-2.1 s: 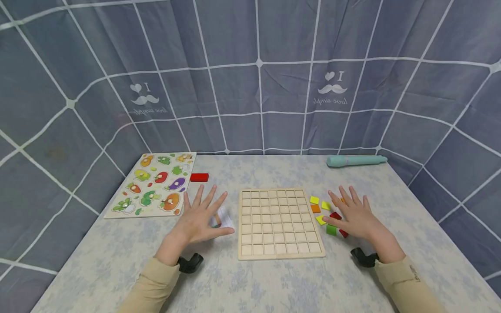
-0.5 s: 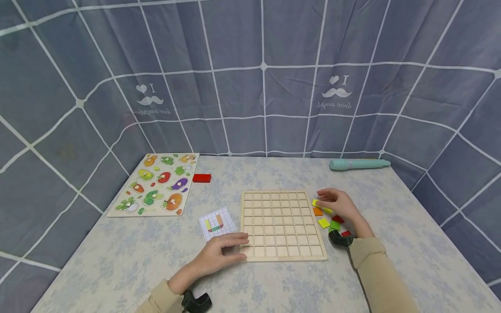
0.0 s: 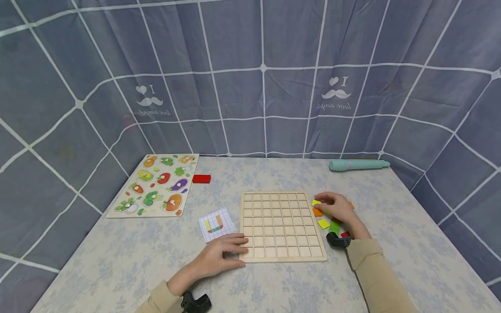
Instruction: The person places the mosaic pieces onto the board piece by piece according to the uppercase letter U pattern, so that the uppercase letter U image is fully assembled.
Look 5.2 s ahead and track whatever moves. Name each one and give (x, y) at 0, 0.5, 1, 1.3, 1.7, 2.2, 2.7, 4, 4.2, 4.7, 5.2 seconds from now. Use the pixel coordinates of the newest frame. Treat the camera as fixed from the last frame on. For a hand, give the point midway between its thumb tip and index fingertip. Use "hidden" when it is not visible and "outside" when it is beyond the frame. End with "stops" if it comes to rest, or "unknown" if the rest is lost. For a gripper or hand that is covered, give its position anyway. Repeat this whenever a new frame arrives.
yellow square mosaic tile: (316, 203) (316, 203) (316, 203) (316, 201) (310, 195) (293, 189) (263, 192) (257, 203) stops
right hand: (312, 202) (312, 202) (313, 202) (312, 199) (308, 195) (291, 188) (261, 191) (252, 203) (256, 200) (289, 191) (319, 194)

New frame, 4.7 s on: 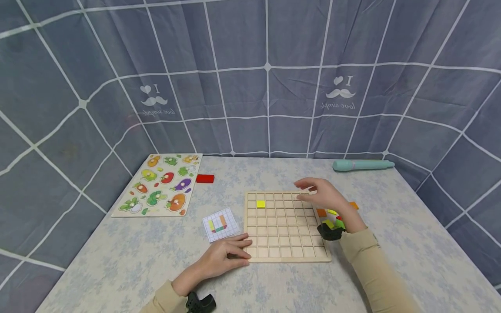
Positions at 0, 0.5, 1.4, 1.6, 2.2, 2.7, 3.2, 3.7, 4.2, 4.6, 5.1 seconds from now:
yellow square mosaic tile: (332, 211) (332, 211) (332, 209) (332, 210) (332, 210) (332, 209) (314, 197) (274, 198) (262, 207) (261, 210) (261, 213)
right hand: (293, 191) (323, 194) (331, 208) (331, 209) (330, 209) (330, 208) (312, 197) (273, 197) (259, 205) (258, 208) (257, 210)

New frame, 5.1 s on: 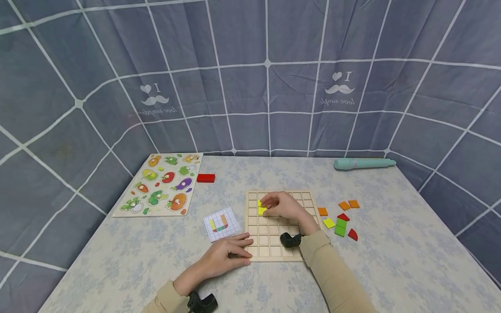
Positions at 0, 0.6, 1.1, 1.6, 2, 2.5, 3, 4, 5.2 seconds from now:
yellow square mosaic tile: (329, 223) (329, 223) (329, 223) (329, 223) (328, 222) (329, 223) (329, 223) (329, 221) (300, 204)
right hand: (259, 208) (273, 197) (301, 194) (320, 211) (324, 219) (325, 224) (325, 224) (326, 220) (296, 202)

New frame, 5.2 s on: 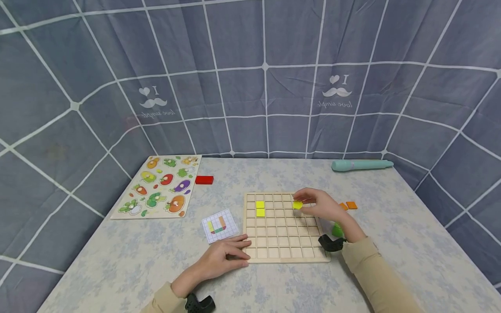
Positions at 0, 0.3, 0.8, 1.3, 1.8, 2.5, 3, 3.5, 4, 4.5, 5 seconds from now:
yellow square mosaic tile: (297, 205) (275, 206) (260, 217) stops
right hand: (294, 204) (272, 205) (255, 216) (256, 219) (257, 214) (301, 193) (332, 198) (341, 212) (341, 217) stops

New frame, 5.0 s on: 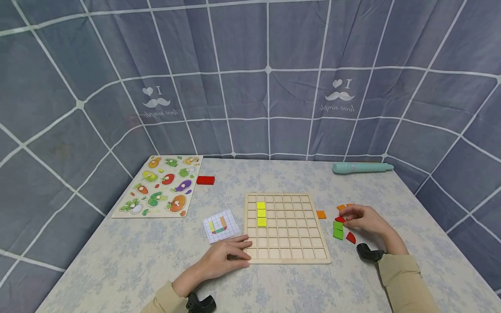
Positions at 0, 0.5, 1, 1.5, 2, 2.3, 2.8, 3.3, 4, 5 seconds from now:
red quarter-circle mosaic tile: (340, 219) (338, 218) (325, 210) (295, 213) (269, 219) (263, 223) (262, 230) stops
right hand: (340, 220) (339, 219) (325, 213) (293, 216) (267, 221) (261, 225) (259, 231) (260, 233) (277, 217) (328, 217)

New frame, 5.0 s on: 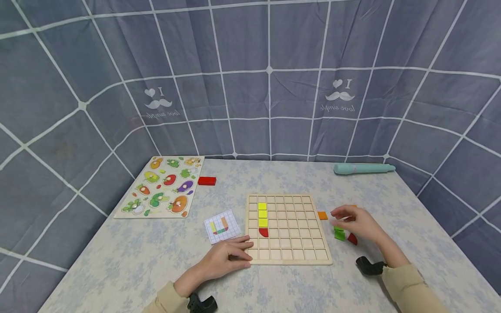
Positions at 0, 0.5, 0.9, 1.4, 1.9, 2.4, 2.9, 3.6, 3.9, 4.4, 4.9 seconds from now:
green square mosaic tile: (338, 228) (338, 225) (337, 225) (338, 225) (338, 224) (339, 223) (332, 221) (294, 219) (282, 223) (273, 229) (273, 231)
right hand: (330, 218) (333, 222) (335, 223) (335, 223) (337, 223) (337, 223) (331, 221) (293, 220) (279, 224) (270, 229) (270, 231)

